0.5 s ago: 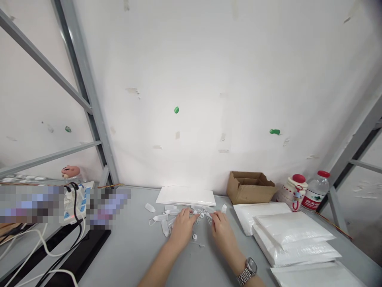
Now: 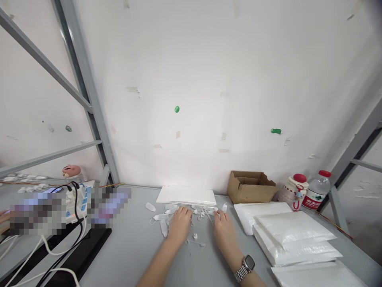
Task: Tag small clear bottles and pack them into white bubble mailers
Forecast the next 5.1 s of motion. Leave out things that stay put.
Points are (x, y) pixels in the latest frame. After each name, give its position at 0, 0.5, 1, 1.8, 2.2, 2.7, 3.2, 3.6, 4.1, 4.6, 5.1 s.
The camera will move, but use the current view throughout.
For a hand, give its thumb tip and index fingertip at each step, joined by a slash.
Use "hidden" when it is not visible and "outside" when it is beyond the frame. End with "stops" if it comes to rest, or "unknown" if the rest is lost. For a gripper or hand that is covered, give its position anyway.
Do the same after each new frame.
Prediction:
small clear bottle: hidden (210, 215) (210, 215) (203, 216) (204, 216) (203, 219) stops
white string loop: hidden (189, 210) (193, 210) (196, 214) (198, 212) stops
left hand: (189, 220)/(192, 220) (191, 210)/(191, 207) (193, 209)/(193, 206) (194, 216)/(197, 211) (199, 213)/(201, 210) (202, 214)/(203, 215) (199, 213)/(203, 210) (199, 211)/(203, 213) (199, 210)/(205, 210) (200, 210)/(204, 213) (197, 208)/(207, 212)
right hand: (222, 222)/(211, 212) (220, 221)/(213, 220) (215, 219)/(211, 214) (207, 218)/(202, 220) (205, 219)/(204, 214) (205, 224)/(203, 218) (204, 222)/(200, 218) (205, 220)/(200, 224) (204, 221)/(199, 228) (204, 221)/(200, 225) (207, 219)/(200, 226)

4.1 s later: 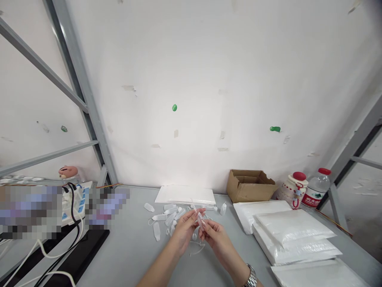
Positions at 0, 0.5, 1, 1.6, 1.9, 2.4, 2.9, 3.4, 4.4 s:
small clear bottle: (201, 220) (200, 220) (201, 219) (201, 220) (201, 219) (203, 212) (202, 212) (202, 212) (202, 215)
white string loop: (195, 209) (196, 211) (195, 210) (196, 211) (197, 211) (202, 219) stops

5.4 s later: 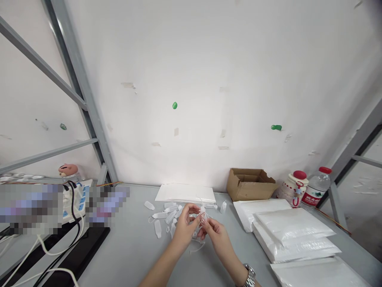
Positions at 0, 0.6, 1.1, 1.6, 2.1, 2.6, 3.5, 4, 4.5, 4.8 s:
small clear bottle: (203, 214) (203, 215) (203, 215) (205, 215) (204, 214) (204, 213) (209, 211) (201, 219) (201, 222) (202, 222)
white string loop: (201, 218) (201, 219) (201, 219) (202, 219) (201, 219) (202, 217) (206, 212) (201, 212) stops
small white cap: hidden hidden hidden hidden hidden hidden (194, 234) (193, 212) (195, 214) (197, 214)
left hand: (202, 213)/(198, 210) (202, 214)/(201, 211) (201, 215)/(201, 210) (202, 216)/(201, 210) (202, 214)/(200, 211) (203, 213)/(198, 207) (198, 239)/(197, 230) (192, 205)/(191, 209) (196, 208)/(198, 210) (197, 210)/(200, 209)
right hand: (202, 219)/(200, 230) (201, 219)/(201, 232) (201, 220)/(199, 231) (203, 220)/(197, 227) (202, 220)/(198, 229) (201, 220)/(200, 228) (206, 214)/(204, 218) (199, 222)/(199, 225) (199, 226)/(201, 228) (200, 225)/(202, 227)

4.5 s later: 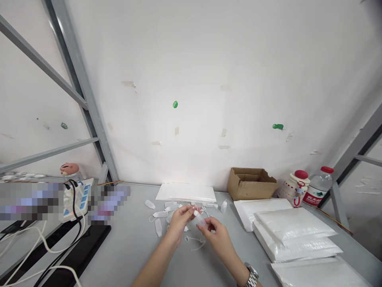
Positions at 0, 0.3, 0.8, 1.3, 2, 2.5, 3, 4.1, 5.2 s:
white string loop: (203, 212) (203, 212) (203, 212) (202, 211) (201, 209) (202, 211) (203, 212) (196, 216) (196, 211)
left hand: (196, 207)/(198, 209) (197, 210)/(200, 208) (197, 210)/(199, 208) (198, 210)/(199, 209) (197, 210)/(198, 205) (198, 211)/(199, 206) (201, 212)/(201, 208) (200, 209)/(197, 221) (197, 207)/(200, 209)
right hand: (199, 225)/(201, 227) (200, 224)/(202, 226) (203, 217)/(200, 227) (202, 220)/(201, 220) (202, 219)/(203, 220) (206, 215)/(201, 228) (206, 217)/(202, 229) (206, 215)/(205, 220) (202, 217)/(200, 223)

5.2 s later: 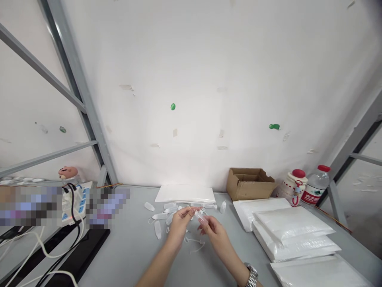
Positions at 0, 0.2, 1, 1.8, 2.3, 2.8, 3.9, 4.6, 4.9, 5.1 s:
small clear bottle: (202, 221) (203, 221) (203, 222) (202, 219) (202, 220) (202, 221) (204, 218) (197, 225) (225, 219) (232, 221)
small white cap: (198, 214) (199, 215) (196, 217) (196, 216) (196, 216) (196, 217) (199, 213) (197, 218) (225, 213) (234, 216)
left hand: (196, 208)/(200, 210) (198, 209)/(200, 211) (188, 202)/(190, 200) (192, 205)/(194, 205) (191, 205)/(193, 205) (192, 205)/(194, 205) (191, 202)/(197, 206) (196, 208)/(199, 208) (187, 200)/(191, 200) (184, 199)/(189, 200)
right hand: (202, 218)/(200, 224) (204, 217)/(201, 228) (206, 214)/(205, 235) (207, 213)/(204, 232) (207, 213)/(204, 232) (206, 214)/(204, 232) (208, 212)/(206, 229) (197, 226)/(196, 230) (221, 219)/(225, 223) (231, 219)/(233, 223)

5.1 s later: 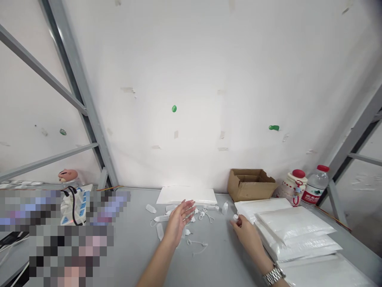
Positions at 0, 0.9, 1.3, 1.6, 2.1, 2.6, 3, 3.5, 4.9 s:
small clear bottle: hidden hidden hidden hidden (199, 208) (206, 216) (204, 221) (208, 225) (207, 227)
left hand: (186, 201)/(192, 202) (181, 212)/(180, 212) (184, 216)/(183, 215) (184, 221)/(187, 219) (183, 217)/(187, 217) (188, 206)/(187, 203) (187, 204)/(187, 204) (190, 209)/(190, 207) (190, 207)/(186, 199)
right hand: (233, 220)/(235, 225) (210, 215)/(202, 214) (203, 205)/(199, 204) (203, 210)/(199, 208) (203, 210)/(200, 207) (209, 222)/(207, 217) (205, 226)/(204, 223) (211, 228)/(209, 224) (198, 197)/(197, 196)

